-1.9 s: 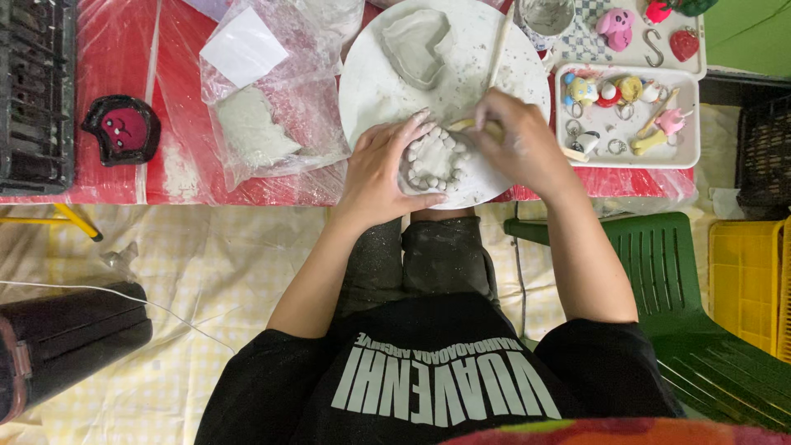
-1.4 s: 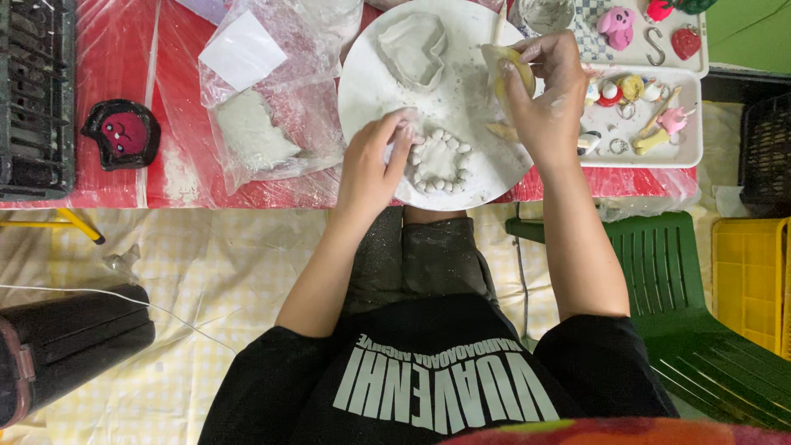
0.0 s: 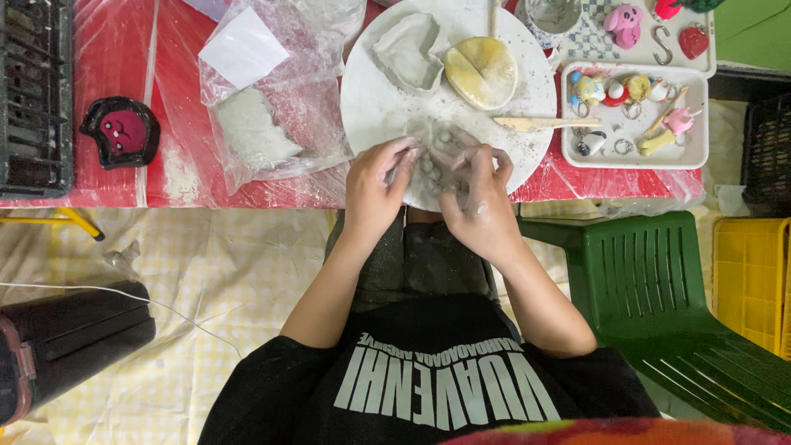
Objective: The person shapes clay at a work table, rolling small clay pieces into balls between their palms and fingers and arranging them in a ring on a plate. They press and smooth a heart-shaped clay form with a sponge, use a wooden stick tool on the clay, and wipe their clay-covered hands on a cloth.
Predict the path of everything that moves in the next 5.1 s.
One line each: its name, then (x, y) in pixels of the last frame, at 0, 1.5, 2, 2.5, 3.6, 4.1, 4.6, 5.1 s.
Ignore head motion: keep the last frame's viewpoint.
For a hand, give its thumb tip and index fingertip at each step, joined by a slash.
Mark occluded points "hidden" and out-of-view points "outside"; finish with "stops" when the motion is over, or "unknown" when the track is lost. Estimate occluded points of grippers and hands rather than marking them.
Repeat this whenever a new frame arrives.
yellow sponge: (482, 72) (560, 60) (496, 181) (454, 195) (513, 171) (469, 117) (483, 124) (494, 119)
heart-shaped clay dish: (410, 52) (410, 52) (410, 52) (422, 151) (426, 153) stops
clay dish with ring of balls: (445, 161) (510, 69) stops
left hand: (413, 159)/(412, 137) (357, 118)/(340, 84) (367, 149)/(334, 109) (415, 192)/(382, 154) (405, 177)/(379, 131) (401, 123)/(415, 76) (405, 127)/(410, 73) (415, 132)/(427, 79)
right hand: (454, 192)/(461, 160) (570, 78)/(578, 57) (484, 182)/(495, 164) (451, 202)/(456, 176) (501, 169)/(523, 157) (460, 133)/(463, 109) (476, 130)/(480, 106) (464, 147)/(452, 135)

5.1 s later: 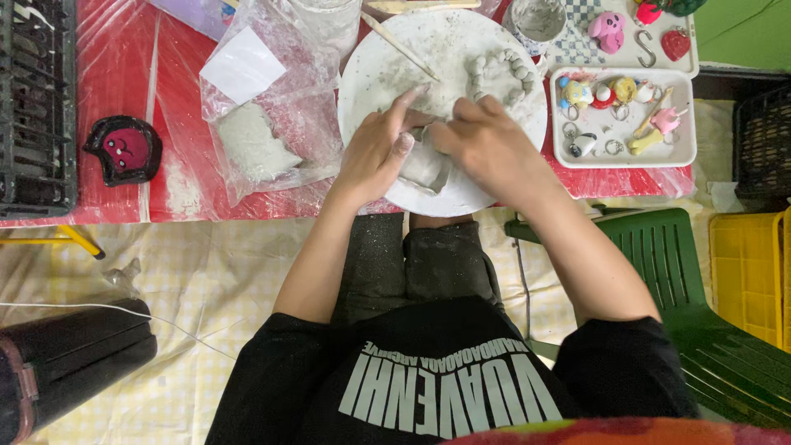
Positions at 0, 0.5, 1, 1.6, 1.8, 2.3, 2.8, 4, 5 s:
yellow sponge: (488, 125) (499, 120) (511, 114) (483, 137) (471, 199) (488, 201) (491, 165) (431, 163) (469, 104)
left hand: (411, 139)/(421, 88) (412, 143)/(422, 89) (431, 150)/(431, 94) (427, 147)/(431, 94) (426, 148)/(429, 96) (425, 156)/(430, 121) (447, 194)/(443, 143) (431, 194)/(403, 121) (421, 194)/(407, 108)
right hand: (460, 152)/(447, 141) (459, 158)/(436, 147) (501, 114)/(520, 86) (475, 137)/(499, 118) (466, 189)/(490, 172) (479, 192)/(503, 175) (483, 162)/(507, 144) (436, 170)/(427, 157) (468, 114)/(466, 91)

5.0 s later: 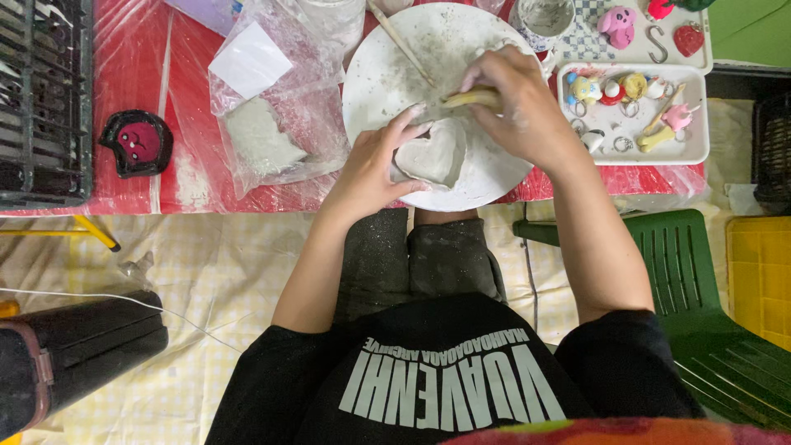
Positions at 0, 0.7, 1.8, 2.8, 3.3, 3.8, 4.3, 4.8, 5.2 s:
yellow sponge: (473, 99) (443, 123) (489, 90) (406, 74) stops
thin wooden stick tool: (402, 43) (402, 43) (402, 43) (402, 20) (555, 23) (515, 136) (353, 90) (347, 115) (309, 132)
gray clay slab: (262, 137) (262, 137) (262, 137) (262, 137) (262, 137) (270, 134) (280, 124) (281, 125) (273, 117)
left hand: (426, 190)/(412, 105) (431, 190)/(389, 95) (436, 183)/(411, 94) (401, 111)/(395, 83) (313, 135)/(295, 112) (270, 135)/(241, 110) (302, 131)/(293, 103) (308, 138)/(298, 104) (300, 134)/(290, 101)
right hand: (474, 111)/(471, 87) (447, 132)/(439, 117) (480, 98)/(488, 72) (407, 30)/(421, 26) outside (506, 135)/(496, 163) (350, 79)/(349, 126) (332, 105)/(336, 134) (297, 125)/(315, 141)

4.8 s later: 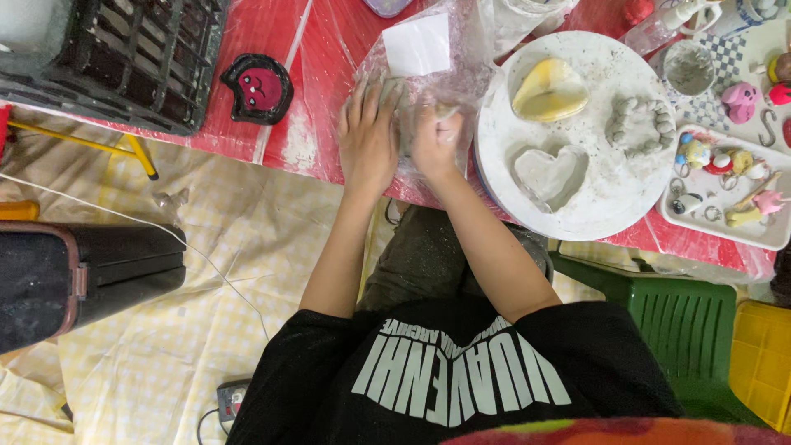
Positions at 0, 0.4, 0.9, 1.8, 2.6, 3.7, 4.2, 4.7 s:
thin wooden stick tool: (447, 112) (409, 118) (477, 88) (430, 100) (424, 83) (449, 95) (418, 86) (428, 66)
left hand: (392, 123)/(394, 87) (385, 116)/(385, 81) (387, 115)/(390, 86) (385, 117)/(384, 91) (378, 113)/(379, 84) (386, 113)/(389, 84) (382, 108)/(380, 82) (382, 115)/(380, 88)
right hand: (425, 97)/(418, 125) (390, 108)/(400, 128) (461, 69)/(446, 98) (412, 82)/(408, 111) (405, 62)/(399, 95) (426, 72)/(425, 99) (402, 65)/(395, 98) (428, 47)/(423, 93)

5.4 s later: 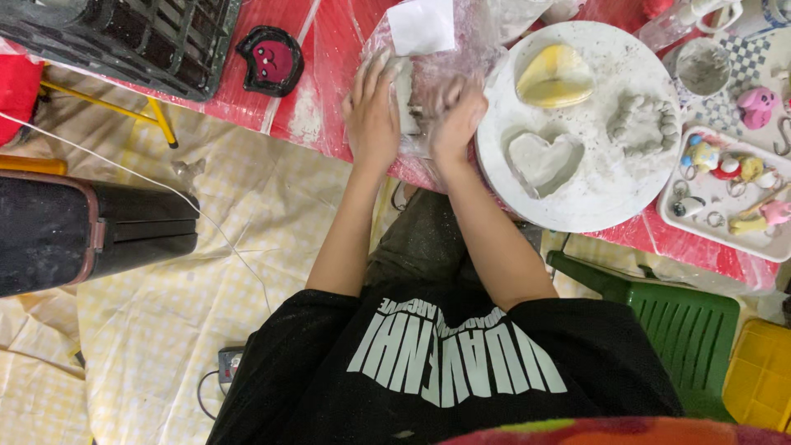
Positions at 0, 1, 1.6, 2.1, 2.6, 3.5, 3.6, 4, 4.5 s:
thin wooden stick tool: (477, 87) (488, 79) (459, 113) hidden hidden (444, 131) stops
clear plastic bag with white label: (423, 72) (423, 72) (423, 72) (428, 81) (424, 89) stops
small gray clay scrap: hidden hidden hidden hidden hidden hidden hidden (414, 111) (544, 188)
left hand: (393, 93)/(396, 67) (394, 93)/(400, 66) (388, 86)/(394, 60) (393, 84)/(407, 61) (409, 127)/(421, 92) (397, 128)/(400, 122) (396, 126)/(401, 118) (395, 124)/(410, 97) (476, 126)/(480, 88)
right hand: (476, 76)/(454, 108) (472, 65)/(451, 92) (453, 69)/(430, 100) (448, 82)/(434, 106) (452, 136)/(444, 140) (417, 148)/(419, 123) (416, 142)/(416, 123) (408, 137)/(409, 118) (510, 166)/(521, 153)

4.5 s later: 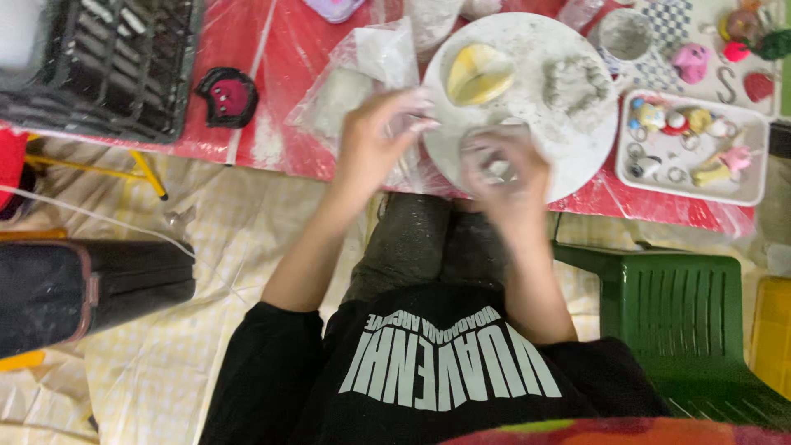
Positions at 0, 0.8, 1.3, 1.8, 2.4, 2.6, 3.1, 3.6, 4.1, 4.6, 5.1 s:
round white turntable plate: (519, 109) (519, 109) (497, 112) (480, 124) (508, 117) (507, 116) stops
thin wooden stick tool: (390, 131) (390, 131) (390, 131) (390, 131) (390, 131) (393, 149) (401, 172) (573, 198) (655, 201) (689, 104) (639, 46)
small gray clay scrap: (497, 169) (520, 169) (520, 169) (520, 169) (520, 169) (520, 169) (520, 169) (520, 169) (512, 172) stops
left hand: (430, 126)/(425, 90) (526, 154)/(532, 131) (385, 145)/(363, 118) (377, 155)/(372, 136) (367, 156)/(358, 138) (394, 165)/(379, 162) (383, 177)/(376, 161) (507, 229)/(522, 210) (494, 183)/(505, 140) (492, 189)/(503, 163) (492, 193)/(502, 173)
right hand: (470, 158)/(477, 144) (564, 175)/(582, 155) (548, 187)/(558, 166) (541, 194)/(553, 172) (569, 195)/(586, 174) (556, 199)/(576, 182) (552, 207)/(561, 198) (518, 221)/(519, 209) (643, 222)/(649, 193) (682, 120)/(688, 115) (627, 41)/(623, 46)

